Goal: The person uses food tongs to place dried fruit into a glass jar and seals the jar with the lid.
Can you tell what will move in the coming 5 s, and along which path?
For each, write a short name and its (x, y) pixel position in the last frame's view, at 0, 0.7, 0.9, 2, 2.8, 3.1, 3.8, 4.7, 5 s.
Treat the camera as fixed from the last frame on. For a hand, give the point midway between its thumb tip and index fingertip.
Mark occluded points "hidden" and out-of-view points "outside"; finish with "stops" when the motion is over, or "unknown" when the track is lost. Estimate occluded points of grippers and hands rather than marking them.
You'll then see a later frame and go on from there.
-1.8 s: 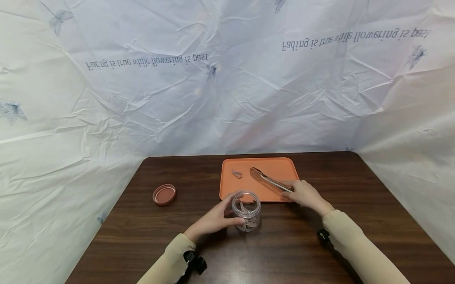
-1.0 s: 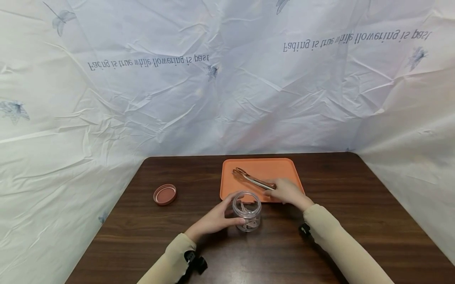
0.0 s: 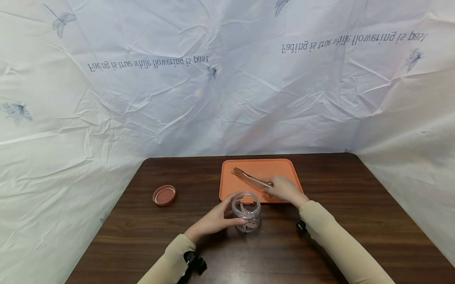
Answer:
metal food tongs: (253, 178) (260, 166) (261, 165) (300, 172) (296, 195) (290, 198) (283, 199) (282, 172) (276, 156)
clear glass jar: (246, 212) (246, 212) (246, 212) (254, 212) stops
left hand: (244, 207) (244, 207) (243, 207) (253, 206) (253, 204) (252, 204) (249, 200) (250, 204) (251, 204)
right hand: (262, 186) (268, 175) (271, 174) (314, 183) (310, 205) (306, 208) (298, 206) (296, 182) (286, 165)

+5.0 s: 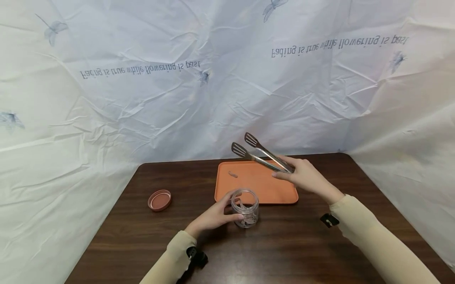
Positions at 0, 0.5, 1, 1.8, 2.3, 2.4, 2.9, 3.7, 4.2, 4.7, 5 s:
metal food tongs: (266, 156) (255, 157) (246, 171) (247, 176) (248, 174) (249, 172) (257, 157) (268, 133) (281, 126) (279, 149) (274, 165)
dried fruit strip: (233, 174) (233, 174) (233, 174) (232, 172) (234, 169) (235, 166) (242, 150) (247, 122) (251, 112) (246, 139) (242, 158)
right hand: (275, 165) (263, 165) (255, 178) (255, 183) (257, 181) (258, 179) (266, 165) (277, 141) (295, 136) (294, 158) (290, 172)

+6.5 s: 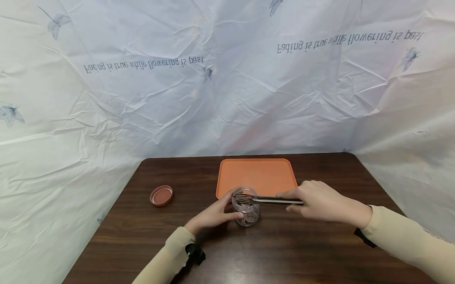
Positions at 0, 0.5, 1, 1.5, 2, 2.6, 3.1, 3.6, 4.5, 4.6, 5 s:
metal food tongs: (269, 200) (268, 200) (270, 198) (273, 183) (279, 170) (294, 153) (313, 143) (320, 148) (313, 168) (312, 168) (310, 171)
right hand: (283, 205) (282, 205) (284, 204) (289, 190) (293, 177) (306, 160) (323, 152) (326, 159) (325, 178) (324, 179) (322, 182)

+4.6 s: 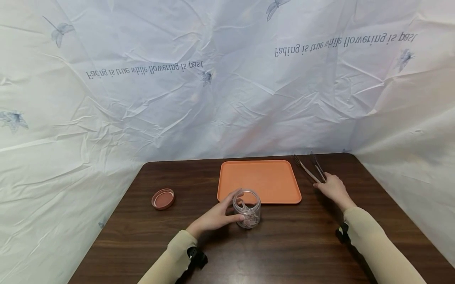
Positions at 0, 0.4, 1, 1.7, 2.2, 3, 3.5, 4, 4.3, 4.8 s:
metal food tongs: (312, 169) (310, 172) (307, 179) (302, 176) stops
clear glass jar: (247, 209) (247, 209) (247, 209) (247, 209) (247, 209) (247, 209) (250, 210) (252, 211) (254, 212) (256, 213)
left hand: (244, 203) (244, 204) (244, 204) (244, 203) (244, 203) (243, 203) (247, 205) (249, 206) (251, 206) (253, 207)
right hand: (324, 180) (322, 183) (314, 186) (308, 184) (303, 182) (307, 178) (301, 179) (281, 192) (272, 200) (262, 212)

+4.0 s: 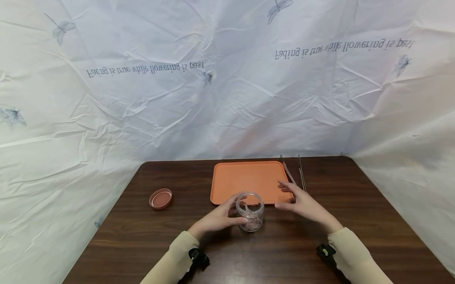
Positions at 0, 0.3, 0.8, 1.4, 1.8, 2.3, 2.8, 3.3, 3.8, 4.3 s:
left hand: (248, 207) (249, 207) (252, 209) (248, 208) (225, 198) (191, 184) (175, 185) (165, 192) (162, 198) (160, 201)
right hand: (279, 193) (270, 201) (260, 213) stops

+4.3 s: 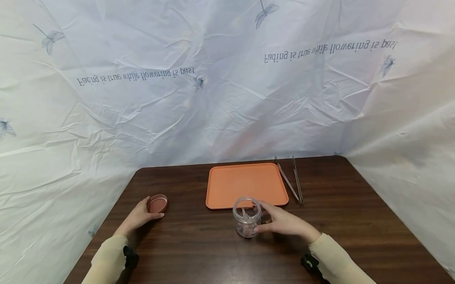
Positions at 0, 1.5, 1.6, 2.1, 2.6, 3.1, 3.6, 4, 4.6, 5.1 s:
reddish-brown jar lid: (157, 204) (190, 203) (193, 205) (214, 209) (218, 209) (223, 209) (216, 202) (222, 204) (236, 201) (249, 208)
left hand: (155, 207) (191, 204) (195, 205) (217, 210) (223, 210) (226, 209) (218, 205) (224, 206) (240, 202) (256, 209)

